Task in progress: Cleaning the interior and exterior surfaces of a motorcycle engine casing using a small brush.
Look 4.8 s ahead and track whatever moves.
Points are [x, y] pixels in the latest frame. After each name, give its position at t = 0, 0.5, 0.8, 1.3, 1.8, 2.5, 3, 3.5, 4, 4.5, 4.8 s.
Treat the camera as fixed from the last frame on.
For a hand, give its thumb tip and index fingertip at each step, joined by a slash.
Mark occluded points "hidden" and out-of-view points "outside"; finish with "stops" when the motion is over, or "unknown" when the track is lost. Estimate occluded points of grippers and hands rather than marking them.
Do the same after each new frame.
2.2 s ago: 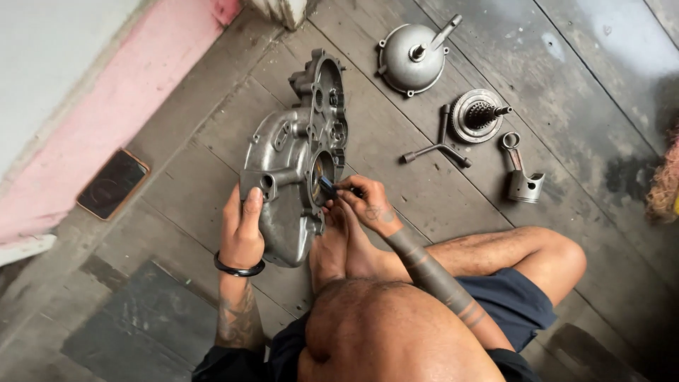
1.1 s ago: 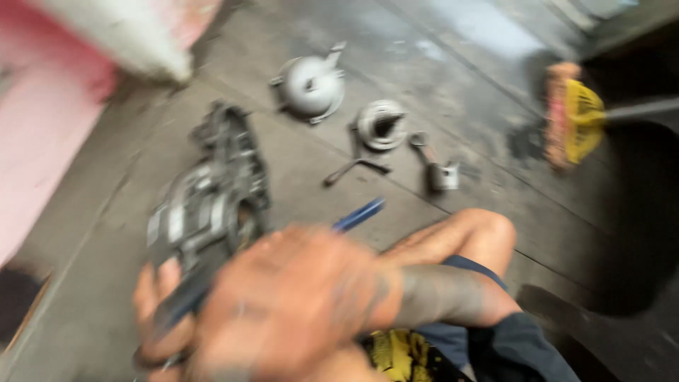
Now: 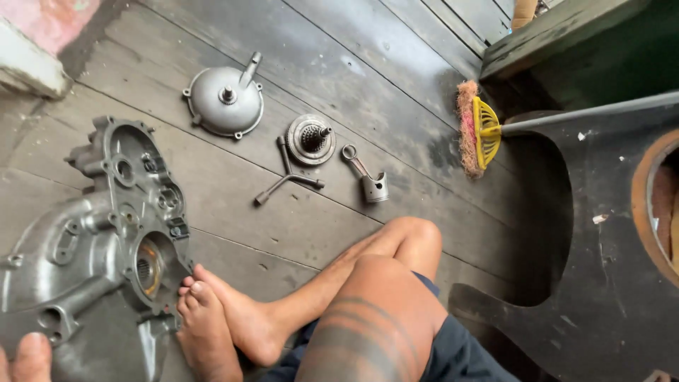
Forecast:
grey metal engine casing: [95, 255] [107, 235] [157, 270] [100, 280] [110, 273] [123, 281] [139, 269] [150, 250] [163, 247] [165, 251] [163, 256]
small blue brush: hidden hidden hidden [158, 253] [165, 229] [230, 197] [244, 197] [242, 204] [254, 166] [265, 174] [270, 167]
left hand: [201, 294]/[197, 290] [195, 276]/[193, 275] [97, 347]/[108, 340] [55, 363]/[67, 322] [89, 362]/[99, 329] [137, 349]/[110, 315] [125, 342]/[120, 299] [124, 334]/[124, 298] [141, 346]/[133, 311] [143, 351]/[135, 315] [146, 356]/[136, 320]

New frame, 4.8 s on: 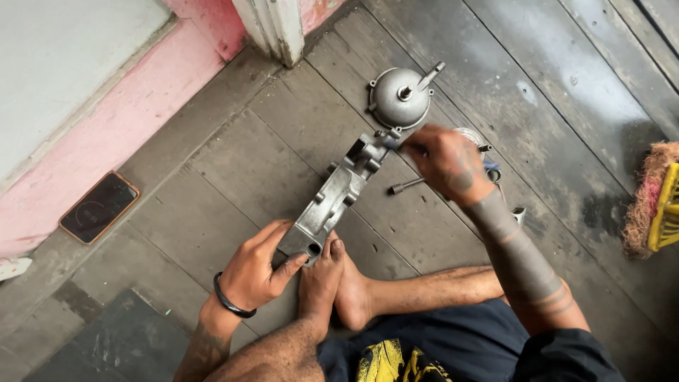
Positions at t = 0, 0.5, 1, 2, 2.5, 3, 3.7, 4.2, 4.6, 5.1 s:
grey metal engine casing: [338, 191] [342, 196] [335, 203] [342, 209] [345, 197] [335, 189] [339, 186] [337, 183] [330, 181] [336, 183]
small blue brush: [430, 154] [439, 143] [437, 118] [419, 131] [427, 141] [407, 147] [417, 156] [406, 156] [387, 163] [380, 177]
left hand: [307, 256]/[303, 230] [307, 261]/[300, 231] [311, 268]/[305, 236] [310, 278]/[307, 246] [300, 254]/[300, 236] [283, 219]/[289, 215] [285, 209]/[291, 218] [280, 207]/[284, 216] [271, 202]/[273, 217] [285, 203]/[285, 220]
right hand: [407, 155]/[410, 152] [401, 133]/[400, 135] [404, 114]/[412, 122] [416, 132]/[415, 136] [415, 140]/[415, 141] [402, 149]/[406, 139] [409, 171]/[410, 156] [397, 171]/[399, 157] [383, 175]/[385, 161] [380, 183]/[377, 175]

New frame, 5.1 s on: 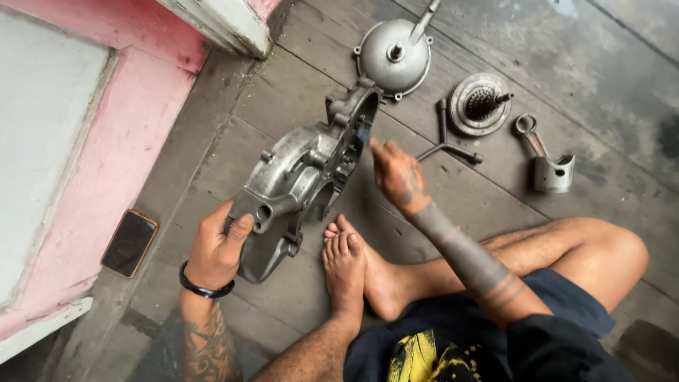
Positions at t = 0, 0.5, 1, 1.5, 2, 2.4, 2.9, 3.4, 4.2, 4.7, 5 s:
small blue brush: [376, 149] [379, 138] [389, 134] [393, 128] [398, 118] [385, 126] [386, 130] [408, 124] [411, 111] [407, 159] [404, 145]
left hand: [247, 210]/[258, 224] [252, 211]/[258, 224] [257, 208]/[262, 221] [253, 209]/[262, 225] [259, 215]/[265, 228] [259, 215]/[266, 228] [259, 212]/[266, 223] [260, 216]/[271, 225] [268, 217]/[275, 223] [266, 214]/[272, 227] [266, 217]/[271, 228]
right hand: [377, 155]/[372, 146] [390, 149]/[371, 136] [394, 135]/[379, 122] [393, 126]/[379, 116] [391, 128]/[379, 121] [388, 133]/[384, 131] [388, 147]/[379, 139] [398, 127]/[387, 121] [398, 122]/[384, 112] [389, 159]/[386, 149] [390, 154]/[372, 103]

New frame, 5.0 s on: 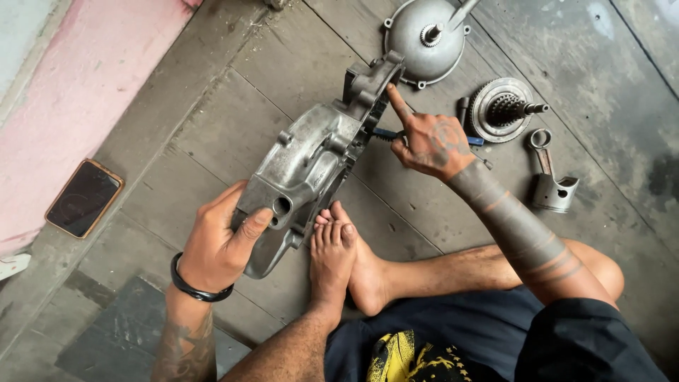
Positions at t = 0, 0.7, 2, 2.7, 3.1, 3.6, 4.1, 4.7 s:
small blue brush: [419, 137] [399, 154] [412, 147] [395, 175] [389, 167] [368, 180] [374, 189] [371, 198]
right hand: [402, 145]/[394, 83] [386, 153]/[387, 111] [390, 147]/[389, 151] [381, 171]/[381, 168] [377, 163]/[372, 159] [362, 173]/[359, 170] [359, 188]/[355, 188] [357, 192]/[351, 190]

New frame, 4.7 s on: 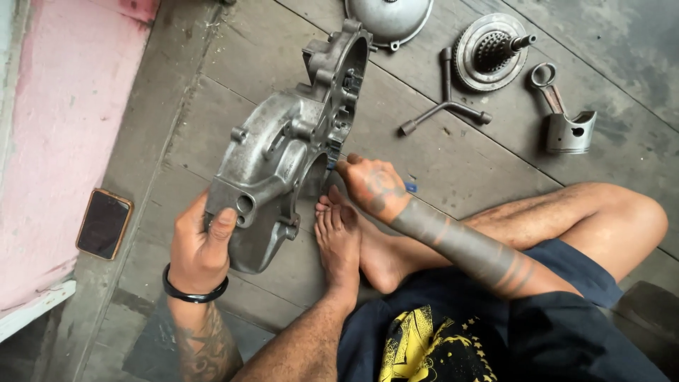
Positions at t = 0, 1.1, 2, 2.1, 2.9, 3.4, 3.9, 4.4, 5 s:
small blue brush: [366, 175] [354, 188] [347, 185] [352, 177] [348, 167] [363, 155] [341, 148] [341, 141] [407, 89]
left hand: [226, 209]/[240, 218] [242, 208]/[252, 220] [240, 209]/[250, 222] [240, 211]/[250, 224] [233, 209]/[243, 222] [226, 208]/[237, 224] [225, 207]/[237, 222] [229, 207]/[240, 218] [238, 211]/[243, 221]
right hand: [350, 172]/[345, 171] [357, 181]/[356, 182] [353, 176]/[349, 181] [355, 171]/[349, 175] [347, 166]/[343, 165] [365, 160]/[360, 158] [339, 148]/[331, 144] [342, 156]/[339, 151] [358, 119]/[352, 124]

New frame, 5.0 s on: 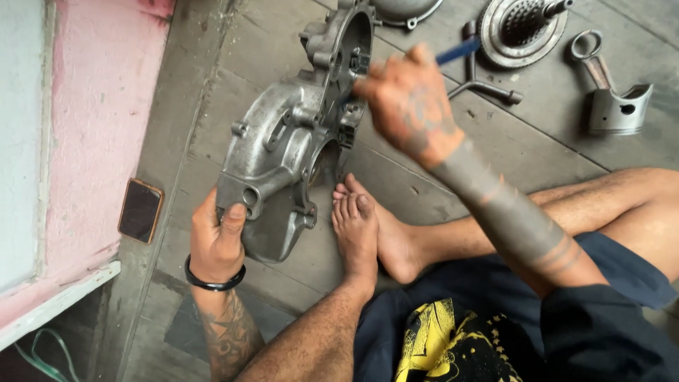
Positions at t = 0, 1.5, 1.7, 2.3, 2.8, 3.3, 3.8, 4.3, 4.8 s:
grey metal engine casing: [295, 135] [277, 140] [279, 132] [277, 130] [278, 130] [274, 130] [278, 139] stops
small blue brush: [408, 72] [348, 99] [340, 94] [355, 92] [347, 108] [344, 78] [342, 112] [347, 142] [341, 129]
left hand: [239, 206]/[249, 214] [196, 196]/[225, 199] [198, 201]/[226, 198] [207, 199]/[223, 182] [204, 197]/[231, 204] [203, 198]/[230, 194] [234, 202]/[248, 195] [236, 204]/[251, 196] [215, 196]/[238, 196]
right hand: [358, 108]/[352, 114] [319, 100]/[314, 95] [316, 98]/[312, 93] [321, 118]/[321, 117] [309, 138]/[313, 130] [293, 120]/[301, 111] [297, 137]/[310, 132] [307, 149]/[319, 148] [299, 162]/[302, 154]

